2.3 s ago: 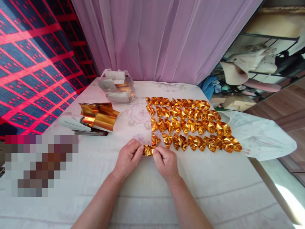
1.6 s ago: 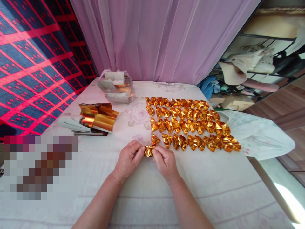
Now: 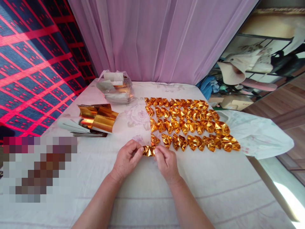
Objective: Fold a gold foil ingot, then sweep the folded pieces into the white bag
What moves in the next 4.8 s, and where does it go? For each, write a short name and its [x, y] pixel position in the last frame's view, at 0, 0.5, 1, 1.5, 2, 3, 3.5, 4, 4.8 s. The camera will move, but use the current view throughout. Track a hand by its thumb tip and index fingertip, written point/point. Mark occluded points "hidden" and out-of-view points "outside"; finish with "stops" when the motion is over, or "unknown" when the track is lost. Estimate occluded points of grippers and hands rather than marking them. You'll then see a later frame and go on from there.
gold foil ingot: [149, 151] [147, 145] [146, 144] [146, 144] [147, 149] [147, 147] [145, 146] [147, 149] [147, 152]
left hand: [142, 148]/[141, 155] [142, 148]/[144, 142] [138, 145]/[140, 145] [138, 148]/[141, 144] [140, 150]/[146, 147] [139, 148]/[144, 145] [136, 145]/[140, 141] [140, 148]/[143, 151] [141, 149]/[141, 155]
right hand: [156, 149]/[154, 157] [154, 149]/[151, 149] [153, 149]/[152, 150] [155, 148]/[153, 147] [156, 147]/[153, 145] [154, 148]/[149, 145] [151, 150]/[150, 147] [154, 148]/[152, 153] [153, 150]/[153, 155]

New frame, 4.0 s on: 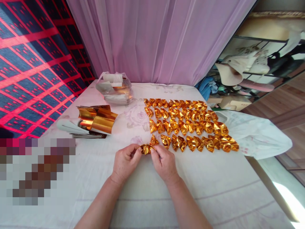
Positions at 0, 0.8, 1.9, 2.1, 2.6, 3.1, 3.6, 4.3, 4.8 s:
gold foil ingot: [146, 149] [147, 153] [147, 154] [147, 153] [148, 153] [147, 152] [156, 142] [216, 135] hidden
right hand: [153, 149]/[151, 154] [153, 151]/[152, 156] [153, 151]/[153, 159] [154, 151]/[154, 159] [155, 150]/[153, 159] [155, 150]/[153, 158] [167, 142]/[162, 136] [219, 136]/[216, 130] [197, 144]/[217, 133]

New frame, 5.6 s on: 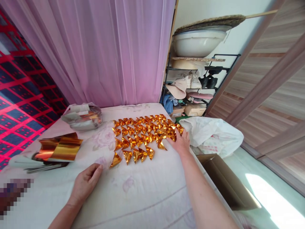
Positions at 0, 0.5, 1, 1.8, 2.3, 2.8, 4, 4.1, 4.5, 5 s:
batch of folded gold foil ingots: [145, 135] [143, 134] [144, 133] [151, 125] [151, 125] [153, 126] [162, 123] [161, 123] [163, 124] [166, 125]
left hand: [103, 167]/[101, 173] [103, 167]/[102, 172] [100, 167]/[103, 164] [103, 167]/[104, 163] [100, 167]/[104, 162] [97, 166]/[100, 162] [98, 165]/[101, 162] [98, 165]/[101, 162] [95, 165]/[97, 161] [96, 165]/[97, 162]
right hand: [167, 137]/[176, 129] [146, 140]/[149, 131] [124, 157]/[123, 152] [166, 135]/[164, 130] [153, 130]/[149, 128] [117, 144]/[118, 139] [145, 129]/[144, 128] [133, 130]/[132, 125] [113, 129]/[113, 125] [131, 121]/[135, 118]

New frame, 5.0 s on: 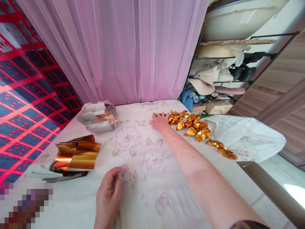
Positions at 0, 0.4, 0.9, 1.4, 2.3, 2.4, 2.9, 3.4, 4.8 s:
batch of folded gold foil ingots: [194, 126] [200, 129] [203, 128] [204, 129] [209, 136] [211, 134] [211, 137] [213, 142] [219, 141]
right hand: [149, 121]/[153, 117] [164, 118]/[168, 117] [175, 116]/[178, 115] [175, 114]/[179, 114] [173, 123]/[172, 125] [181, 122]/[179, 124] [176, 115]/[180, 113] [177, 122]/[178, 122] [190, 134]/[191, 132]

